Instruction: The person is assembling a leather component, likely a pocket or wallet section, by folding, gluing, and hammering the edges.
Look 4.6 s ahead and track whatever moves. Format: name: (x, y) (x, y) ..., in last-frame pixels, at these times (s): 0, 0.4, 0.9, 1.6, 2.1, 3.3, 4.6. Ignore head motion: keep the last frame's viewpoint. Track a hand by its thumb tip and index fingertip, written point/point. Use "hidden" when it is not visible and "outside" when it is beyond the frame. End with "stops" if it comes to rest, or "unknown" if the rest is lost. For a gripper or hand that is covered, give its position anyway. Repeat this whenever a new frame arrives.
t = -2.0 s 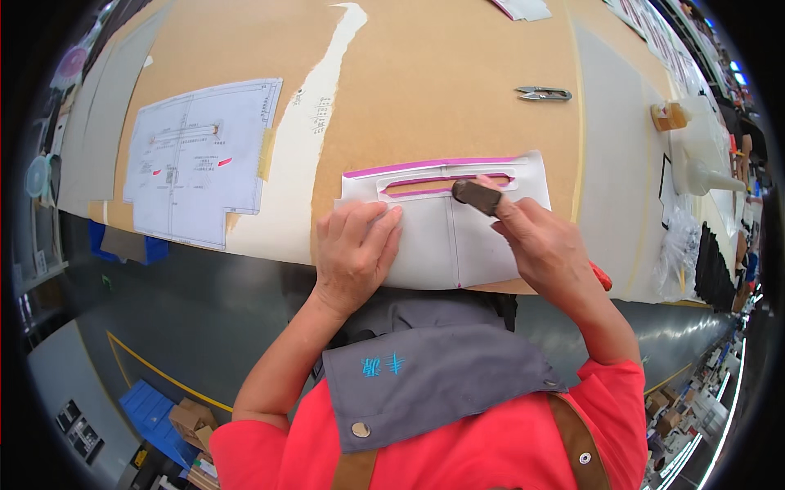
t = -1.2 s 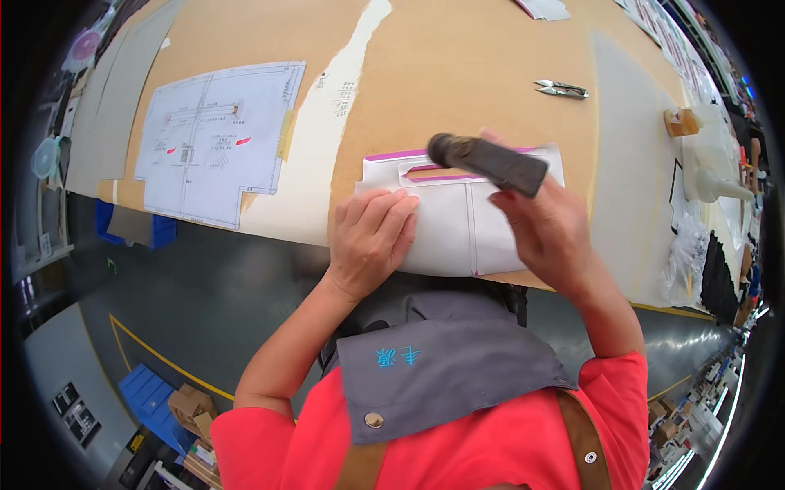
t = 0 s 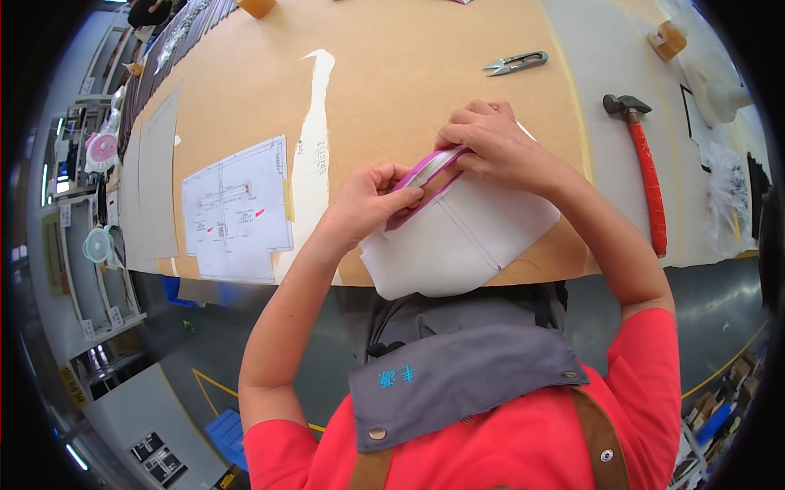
white leather panel with pink-edged slot: (460, 223) (454, 198) (441, 184) (453, 192) (452, 195) (451, 195) (460, 195)
left hand: (425, 189)/(424, 185) (414, 180)/(420, 177) (398, 201)/(409, 188) (412, 219)/(419, 209) (414, 226)/(421, 215) (416, 223)/(420, 213) (418, 218)/(418, 208)
right hand: (457, 163)/(441, 147) (448, 164)/(443, 144) (442, 208)/(436, 199) (429, 210)/(426, 220) (430, 216)/(427, 225) (433, 216)/(429, 225) (435, 219)/(432, 215)

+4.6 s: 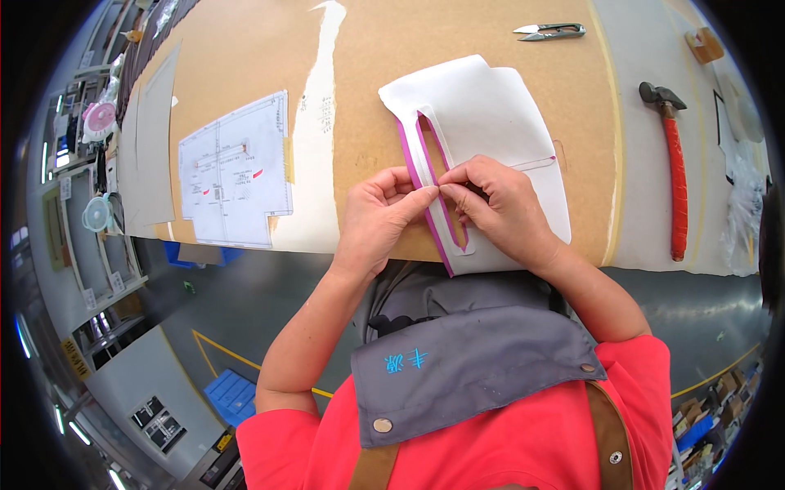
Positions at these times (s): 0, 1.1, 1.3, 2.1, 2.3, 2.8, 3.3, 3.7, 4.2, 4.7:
left hand: (431, 186)/(432, 175) (428, 185)/(429, 177) (427, 185)/(429, 178) (430, 186)/(432, 175) (436, 183)/(435, 172) (442, 184)/(432, 154) (456, 190)/(438, 159) (446, 175)/(448, 163) (435, 175)/(439, 177) (433, 178)/(440, 185)
right hand: (450, 189)/(447, 184) (450, 183)/(448, 183) (449, 183)/(447, 182) (462, 169)/(464, 162) (462, 178)/(469, 172) (470, 176)/(483, 172) (468, 158)/(470, 155) (460, 163)/(459, 159) stops

